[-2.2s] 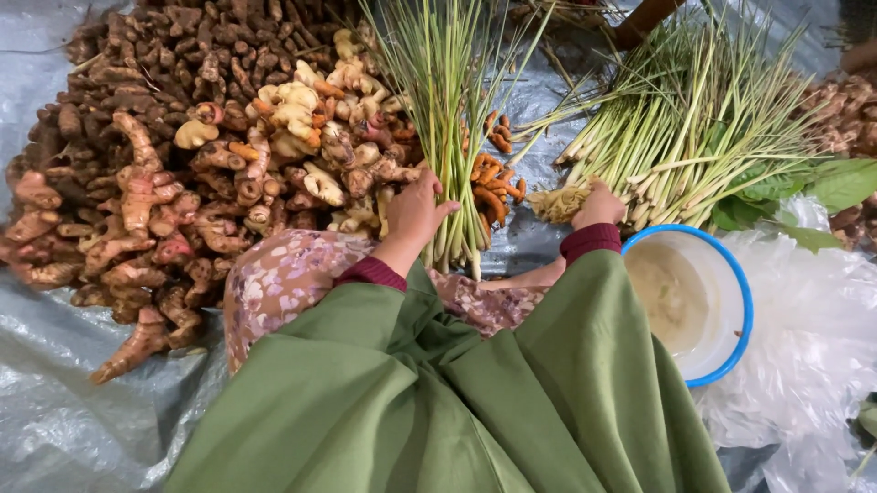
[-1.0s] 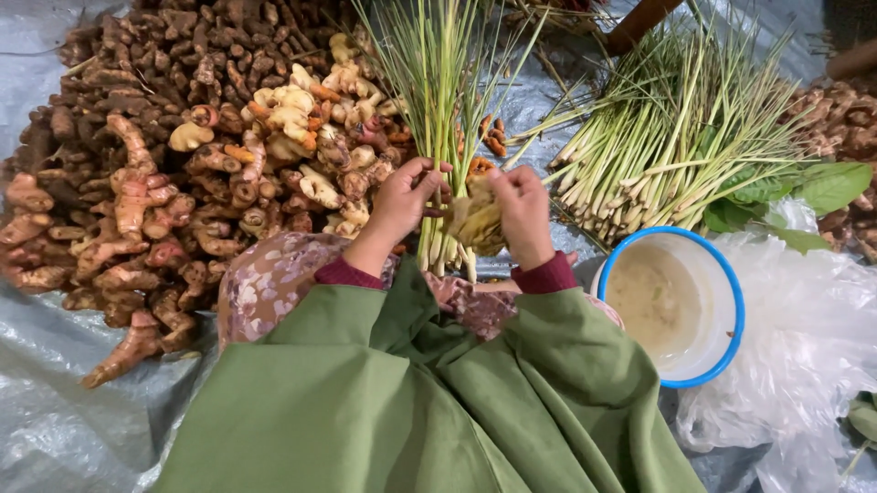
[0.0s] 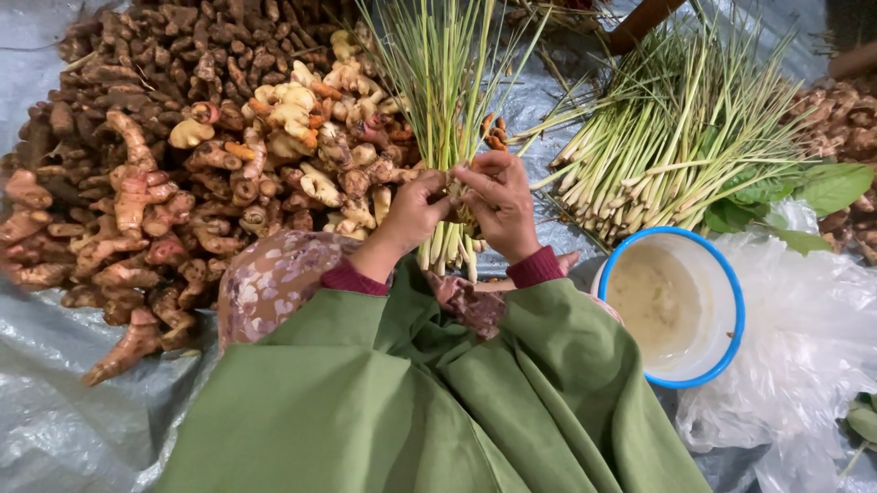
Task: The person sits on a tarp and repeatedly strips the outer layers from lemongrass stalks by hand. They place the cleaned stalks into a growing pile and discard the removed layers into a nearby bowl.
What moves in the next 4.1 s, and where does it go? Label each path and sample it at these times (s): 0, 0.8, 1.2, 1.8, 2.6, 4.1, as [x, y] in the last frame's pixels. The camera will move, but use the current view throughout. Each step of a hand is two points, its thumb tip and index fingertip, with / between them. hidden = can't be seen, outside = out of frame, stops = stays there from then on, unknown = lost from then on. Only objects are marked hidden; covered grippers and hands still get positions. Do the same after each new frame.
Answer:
yellowish crumpled scrubbing rag: [463, 196] [499, 179] [497, 183] [502, 180] [482, 212] [539, 176]
thin lemongrass stalk: [477, 116] [529, 121] [518, 120] [515, 134] [493, 144] [550, 156]
left hand: [462, 199]/[459, 197] [471, 216]/[476, 182] [469, 210]/[478, 184] [457, 249]/[490, 180] [448, 251]/[484, 180] [469, 205]/[476, 197]
right hand: [464, 192]/[462, 169] [498, 170]/[497, 155] [496, 168]/[498, 156] [510, 168]/[505, 153] [474, 200]/[476, 188] [549, 149]/[548, 144]

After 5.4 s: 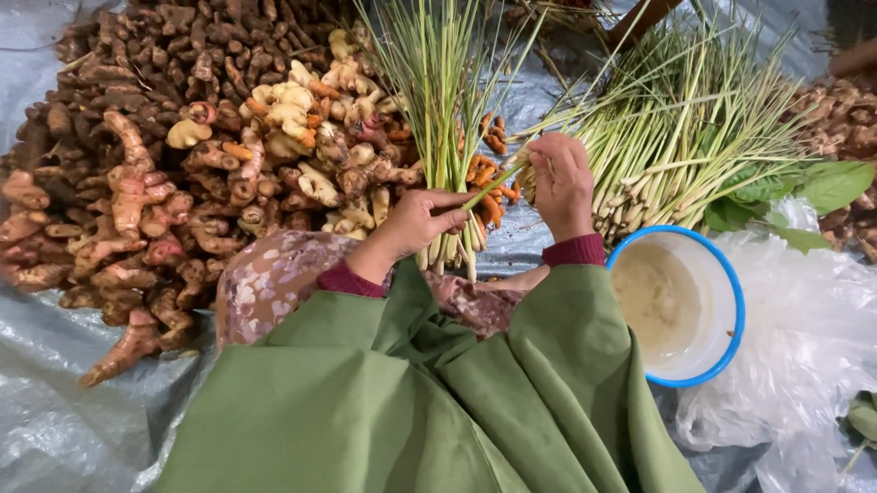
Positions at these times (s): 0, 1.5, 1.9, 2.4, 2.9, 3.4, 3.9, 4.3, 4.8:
yellowish crumpled scrubbing rag: [529, 175] [486, 186] [502, 184] [466, 212] [534, 188] [493, 194] [487, 219] [485, 225] [562, 182]
thin lemongrass stalk: [541, 148] [511, 117] [521, 125] [482, 116] [537, 157] [483, 184] [461, 221] [451, 229] [451, 238]
left hand: [468, 211]/[474, 190] [460, 195]/[472, 181] [468, 205]/[482, 191] [449, 196]/[447, 192] [487, 262]/[485, 254] [479, 231]/[484, 226] [473, 219]/[473, 211] [466, 218]/[465, 216] [465, 224]/[460, 224]
right hand: [535, 152]/[531, 145] [488, 165]/[486, 156] [503, 161]/[503, 148] [454, 198]/[455, 187] [541, 153]/[548, 145] [499, 169]/[502, 160] [468, 187]/[475, 173] [465, 202]/[472, 187] [583, 148]/[588, 142]

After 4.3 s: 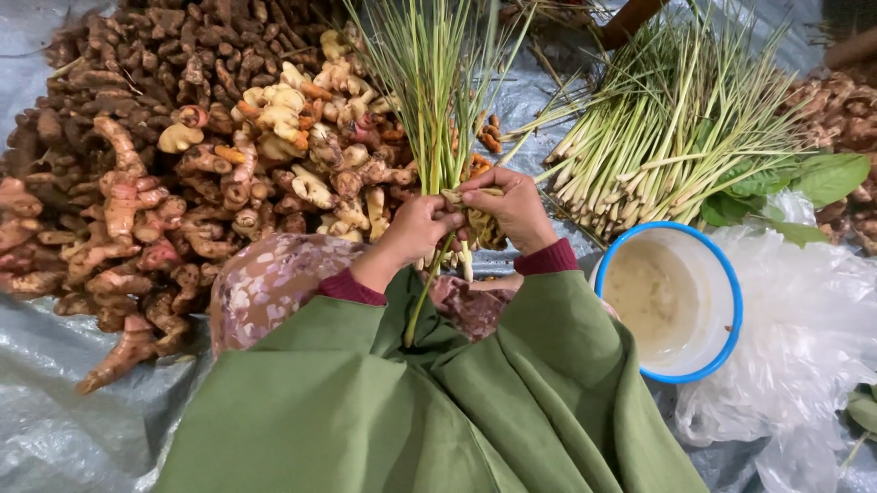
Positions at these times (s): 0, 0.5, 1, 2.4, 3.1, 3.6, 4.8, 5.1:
yellowish crumpled scrubbing rag: [481, 222] [558, 177] [530, 199] [453, 214] [486, 191] [505, 180] [520, 178] [511, 182]
thin lemongrass stalk: [447, 226] [447, 236] [423, 150] hidden hidden hidden hidden hidden
lemongrass stalk with pale base: hidden hidden hidden [418, 112] [501, 128] [506, 148] [534, 140] [535, 122]
left hand: [462, 215]/[462, 213] [461, 221]/[456, 221] [426, 146]/[426, 145] [424, 161]/[432, 153] [458, 201]/[469, 171] [456, 208]/[481, 175] [457, 195]/[477, 200] [458, 200]/[469, 179]
right hand: [460, 199]/[467, 184] [578, 142]/[584, 136] [537, 169]/[546, 161] [436, 211]/[432, 180] [486, 157]/[487, 147] [515, 147]/[518, 139] [533, 141]/[541, 132] [522, 144]/[526, 134]

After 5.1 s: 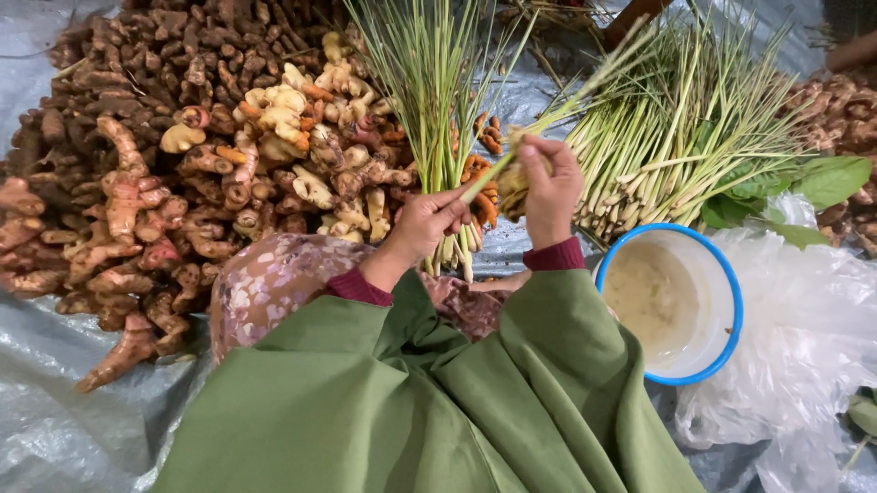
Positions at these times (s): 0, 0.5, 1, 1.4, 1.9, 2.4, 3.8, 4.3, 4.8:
yellowish crumpled scrubbing rag: [513, 185] [486, 185] [491, 183] [465, 203] [525, 183] [479, 219] [516, 203] [455, 240] [454, 238]
lemongrass stalk with pale base: [537, 126] [533, 109] [528, 115] [489, 110] [533, 152] [508, 130] [522, 146] [465, 139] [495, 123]
left hand: [461, 202]/[471, 182] [459, 196]/[460, 185] [460, 199]/[462, 188] [453, 187]/[450, 193] [469, 246]/[469, 239] [458, 239]/[456, 232] [459, 239]/[458, 226] [452, 226]/[436, 220] [439, 216]/[429, 220]
right hand: [524, 147]/[528, 138] [493, 159]/[491, 148] [495, 160]/[496, 149] [456, 182]/[461, 170] [533, 146]/[540, 137] [470, 192]/[479, 179] [511, 165]/[520, 157] [443, 205]/[450, 195] [439, 213]/[441, 200]

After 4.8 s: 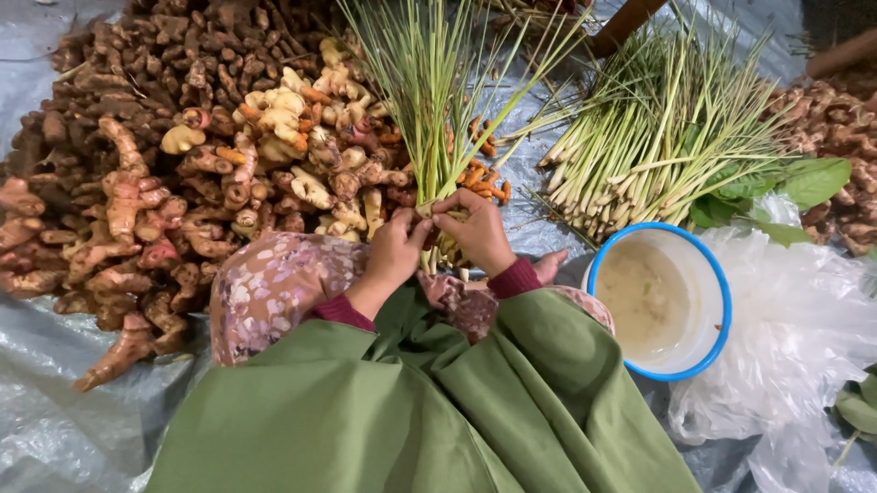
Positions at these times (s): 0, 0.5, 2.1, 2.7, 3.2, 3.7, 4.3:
yellowish crumpled scrubbing rag: [448, 244] [524, 180] [551, 191] [485, 219] [492, 210] [461, 272] [462, 204]
lemongrass stalk with pale base: [488, 130] [509, 151] hidden [545, 168] stops
long green lemongrass stalk: hidden hidden hidden hidden [431, 137] [381, 108] [502, 99]
left hand: [434, 221]/[423, 226] [455, 272]/[445, 268] [445, 243]/[434, 256] [442, 246]/[433, 258] [446, 230]/[440, 244] [426, 202]/[432, 201] [450, 227]/[460, 214]
right hand: [433, 218]/[436, 205] [530, 148]/[544, 138] [567, 167]/[555, 177] [498, 182]/[497, 196] [500, 177]/[494, 189] [423, 241]/[433, 222] [465, 188]/[461, 181]

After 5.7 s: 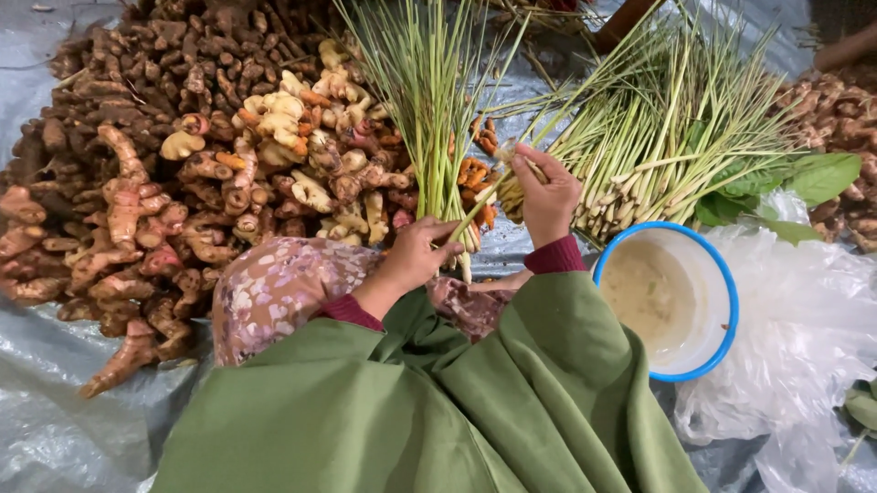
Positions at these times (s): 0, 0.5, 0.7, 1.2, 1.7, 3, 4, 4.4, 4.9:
yellowish crumpled scrubbing rag: [511, 189] [464, 221] [513, 191] [469, 229] [546, 188] [465, 230] [494, 202] [465, 241] [462, 237]
long green lemongrass stalk: [534, 140] [508, 106] [542, 128] [506, 112] [557, 162] [506, 110] [539, 122] [482, 114] [466, 113]
left hand: [464, 249]/[466, 222] [450, 228]/[452, 223] [465, 250]/[471, 240] [449, 229]/[456, 226] [465, 259]/[468, 250] [445, 222]/[438, 217] [459, 238]/[458, 237] [444, 224]/[444, 228] [444, 226]/[447, 233]
right hand: [514, 159]/[522, 145] [460, 203]/[462, 190] [512, 168]/[521, 154] [455, 213]/[458, 197] [556, 151]/[566, 138] [452, 208]/[454, 193] [491, 172]/[493, 160] [447, 220]/[444, 205] [446, 216]/[447, 196]

